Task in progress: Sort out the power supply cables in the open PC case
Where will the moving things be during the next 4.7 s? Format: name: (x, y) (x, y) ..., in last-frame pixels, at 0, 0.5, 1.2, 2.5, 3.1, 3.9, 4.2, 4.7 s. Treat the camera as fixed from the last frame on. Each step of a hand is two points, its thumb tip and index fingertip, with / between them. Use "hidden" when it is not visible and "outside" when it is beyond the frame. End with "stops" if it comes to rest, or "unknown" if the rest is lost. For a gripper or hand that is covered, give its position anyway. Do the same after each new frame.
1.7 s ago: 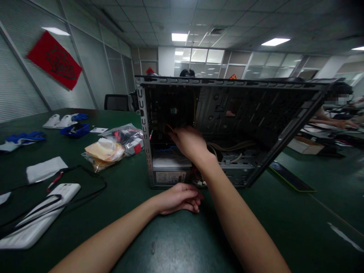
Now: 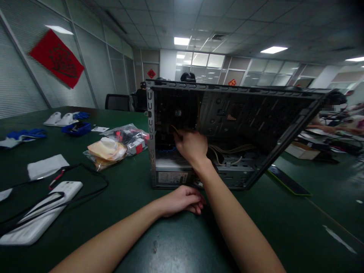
multicolored power cable bundle with white connector: (175, 130) (172, 131) (172, 131) (186, 147) (180, 214) (189, 193) (196, 178) (196, 183)
left hand: (203, 202)/(204, 205) (203, 205)/(206, 207) (202, 207)/(208, 210) (173, 161)/(184, 152) (192, 196)/(201, 193) (190, 186)/(192, 186) (192, 191)/(194, 174) (191, 179)/(192, 185)

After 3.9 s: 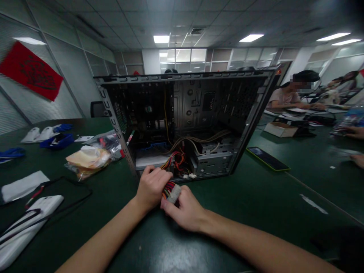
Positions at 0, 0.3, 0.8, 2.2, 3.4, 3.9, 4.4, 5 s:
multicolored power cable bundle with white connector: (169, 188) (175, 172) (173, 177) (170, 196) (162, 207) (167, 215) (163, 214) (150, 153)
left hand: (171, 181)/(174, 180) (173, 186)/(173, 169) (168, 174)/(171, 180) (172, 182)/(172, 191) (172, 177)/(174, 181) (175, 182)/(179, 197) (171, 181)/(177, 194) (173, 177)/(180, 196)
right hand: (162, 202)/(171, 211) (181, 169)/(184, 178) (180, 166)/(180, 180) (159, 215)/(171, 206) (163, 202)/(166, 198) (167, 212)/(168, 211) (165, 210)/(168, 209) (149, 161)/(155, 161)

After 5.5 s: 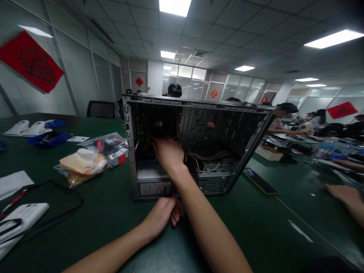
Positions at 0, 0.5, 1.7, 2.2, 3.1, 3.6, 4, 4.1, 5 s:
multicolored power cable bundle with white connector: (155, 140) (158, 140) (156, 138) (151, 142) (199, 229) (191, 230) (191, 230) (175, 227) (177, 223)
left hand: (177, 193)/(182, 216) (181, 196)/(183, 220) (183, 203)/(183, 201) (175, 198)/(174, 181) (185, 215)/(192, 213) (185, 207)/(186, 214) (177, 206)/(186, 209) (175, 208)/(184, 209) unknown
right hand: (154, 143)/(158, 147) (158, 143)/(163, 146) (155, 138)/(158, 143) (153, 144)/(155, 149) (147, 259)/(151, 270) (144, 262)/(146, 269) (145, 262)/(146, 266) (148, 265)/(148, 270) (169, 243)/(167, 215)

